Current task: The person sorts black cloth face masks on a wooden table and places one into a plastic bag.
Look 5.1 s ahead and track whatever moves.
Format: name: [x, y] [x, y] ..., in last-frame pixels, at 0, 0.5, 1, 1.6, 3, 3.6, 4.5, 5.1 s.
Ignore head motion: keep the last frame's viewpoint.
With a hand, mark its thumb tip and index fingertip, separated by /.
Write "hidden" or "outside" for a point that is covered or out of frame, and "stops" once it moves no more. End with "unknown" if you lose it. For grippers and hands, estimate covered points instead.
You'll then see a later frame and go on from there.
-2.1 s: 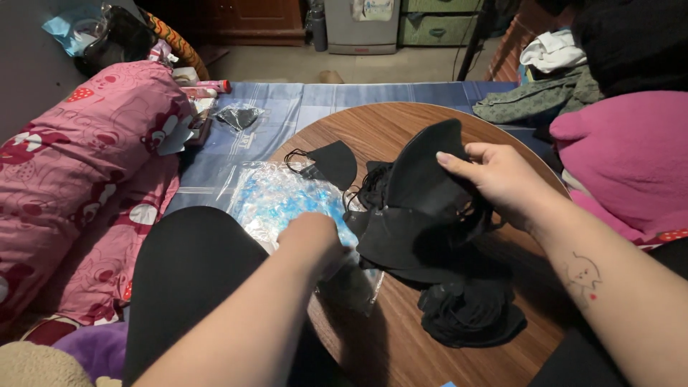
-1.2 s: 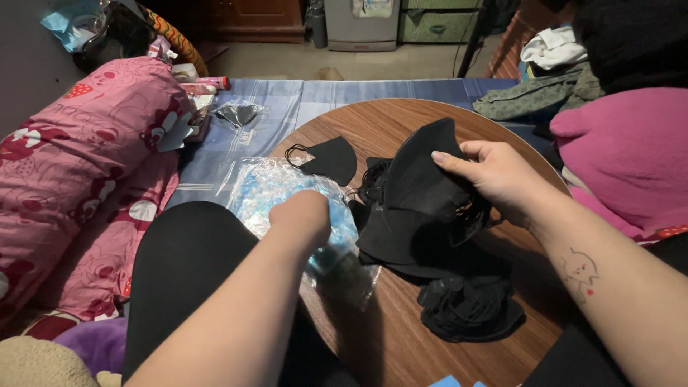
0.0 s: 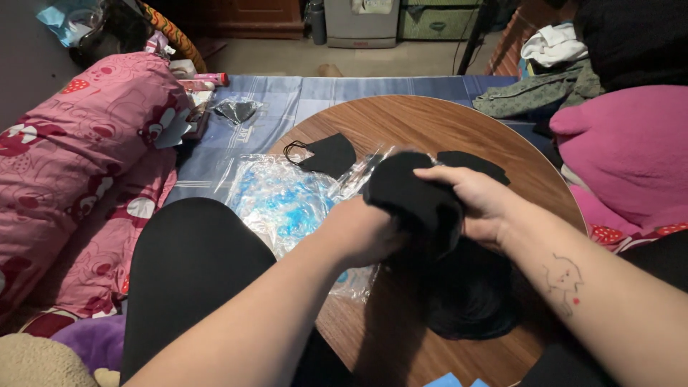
stack of black face masks: [414, 199] [429, 167] [435, 207] [413, 200] [430, 197] [431, 192] [404, 177] [437, 189]
clear plastic bag: [360, 177] [390, 199] [396, 147] [376, 128] [389, 159] [390, 170] [412, 174] [448, 180]
left hand: [409, 234]/[388, 222] [369, 151]/[393, 185] [342, 125]/[369, 121] [370, 149]/[378, 140] [395, 157]/[416, 135] [403, 169]/[420, 151] [451, 203]/[468, 193] [416, 181]/[428, 165]
right hand: [420, 168]/[414, 179] [446, 141]/[434, 152] [436, 188]/[439, 188] [433, 195]/[423, 187] [435, 177]/[432, 184] [433, 159]/[426, 169] [438, 182]/[426, 178] [427, 178]/[434, 175]

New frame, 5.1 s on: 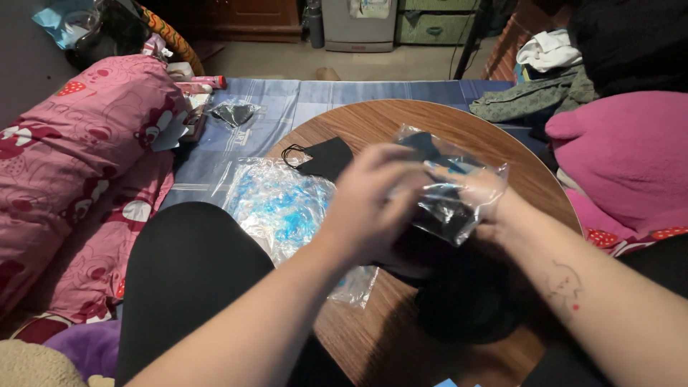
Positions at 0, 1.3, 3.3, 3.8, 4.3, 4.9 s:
stack of black face masks: [435, 193] [403, 160] hidden hidden hidden hidden
clear plastic bag: [446, 185] [403, 148] hidden hidden hidden hidden
left hand: [415, 186]/[427, 170] [366, 152]/[374, 153] [366, 151]/[378, 166] [377, 152]/[385, 166] [383, 157]/[390, 170] [385, 158]/[393, 173]
right hand: [425, 183]/[432, 179] [436, 230]/[432, 194] unknown

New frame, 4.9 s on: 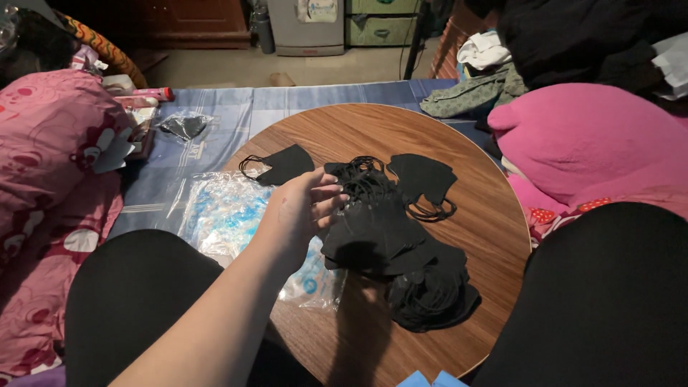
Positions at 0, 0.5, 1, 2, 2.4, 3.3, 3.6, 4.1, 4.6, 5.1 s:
pile of black face masks: [376, 228] [376, 228] [376, 228] [351, 231] [381, 161] [358, 235] [345, 248] stops
small bunch of black face masks: hidden hidden hidden hidden hidden hidden hidden [385, 212] [383, 221] [363, 232]
left hand: [323, 167]/[334, 180] [326, 184]/[329, 188] [311, 192]/[320, 193] [305, 198]/[316, 200] [272, 180]/[281, 180] [283, 186]/[295, 186] [293, 192]/[303, 193] [303, 194]/[314, 199] [300, 197]/[311, 202] [307, 190]/[319, 204]

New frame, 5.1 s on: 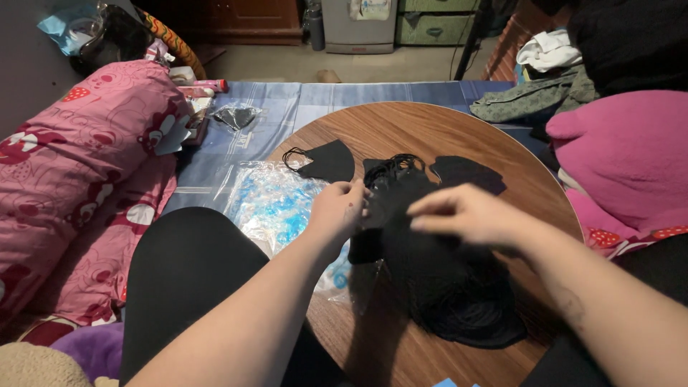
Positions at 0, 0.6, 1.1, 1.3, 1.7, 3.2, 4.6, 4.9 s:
small bunch of black face masks: [414, 231] [404, 220] [388, 210] [386, 207] [384, 207] [364, 193] [398, 200] [398, 202]
black face mask: [469, 173] [469, 173] [469, 173] [469, 173] [473, 178] [474, 179] [425, 193] [424, 194]
left hand: [360, 184]/[368, 199] [407, 158]/[395, 194] [383, 187]/[383, 195] [376, 183]/[377, 191] [377, 178]/[375, 184] [349, 165]/[351, 171] [385, 151]/[412, 178] [402, 168]/[408, 183]
right hand: [420, 226]/[410, 215] [416, 186]/[418, 182] [455, 205]/[458, 202] [461, 208]/[462, 208] [467, 203]/[493, 212] [461, 217]/[472, 204] [409, 177]/[426, 184] [409, 177]/[426, 187]

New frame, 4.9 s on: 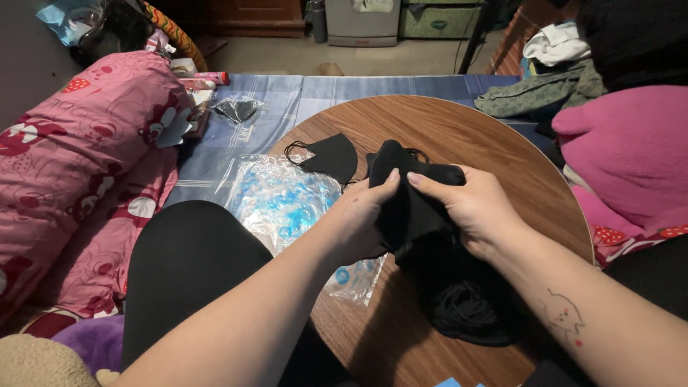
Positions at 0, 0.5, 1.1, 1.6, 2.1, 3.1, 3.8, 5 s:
small bunch of black face masks: [400, 199] [400, 199] [331, 157] [344, 167] [335, 175] [398, 202] [405, 199] [375, 188]
black face mask: [430, 193] [428, 196] [419, 199] [419, 199] [430, 180] [420, 204] [423, 207] hidden
left hand: [405, 164]/[410, 179] [403, 162]/[404, 181] [302, 146]/[312, 151] [319, 151]/[327, 157] [319, 156]/[329, 165] [380, 141]/[409, 171] [410, 178]/[411, 185] [366, 162]/[371, 183]
right hand: [412, 174]/[429, 184] [416, 178]/[428, 179] [421, 222]/[445, 191] [421, 226]/[457, 176] [447, 173]/[453, 166] [410, 180]/[421, 169] [415, 172]/[427, 169] [432, 183]/[446, 176]

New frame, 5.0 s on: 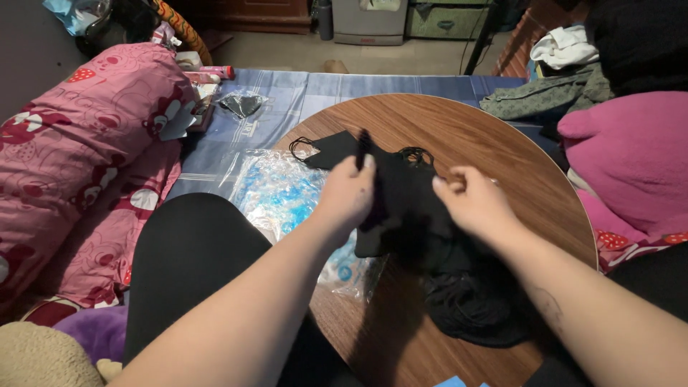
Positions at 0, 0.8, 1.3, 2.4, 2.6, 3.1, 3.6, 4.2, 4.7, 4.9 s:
small bunch of black face masks: [382, 185] [362, 173] [361, 173] [402, 200] [405, 200] [408, 198] [408, 199] [394, 171] [361, 165] [363, 167]
left hand: [374, 159]/[378, 181] [343, 148]/[351, 159] [341, 148]/[353, 162] [373, 129]/[407, 167] [398, 139]/[412, 172] [406, 157]/[403, 179] [404, 159]/[408, 180] [367, 146]/[373, 159] [341, 146]/[350, 162] [341, 147]/[350, 161]
right hand: [438, 183]/[452, 176] [424, 226]/[450, 192] [423, 217]/[442, 188] [416, 187]/[422, 177] [415, 187]/[421, 178] [415, 179]/[422, 176] [419, 177]/[435, 158] [440, 156]/[447, 165] [449, 239]/[487, 226] [448, 240]/[487, 219]

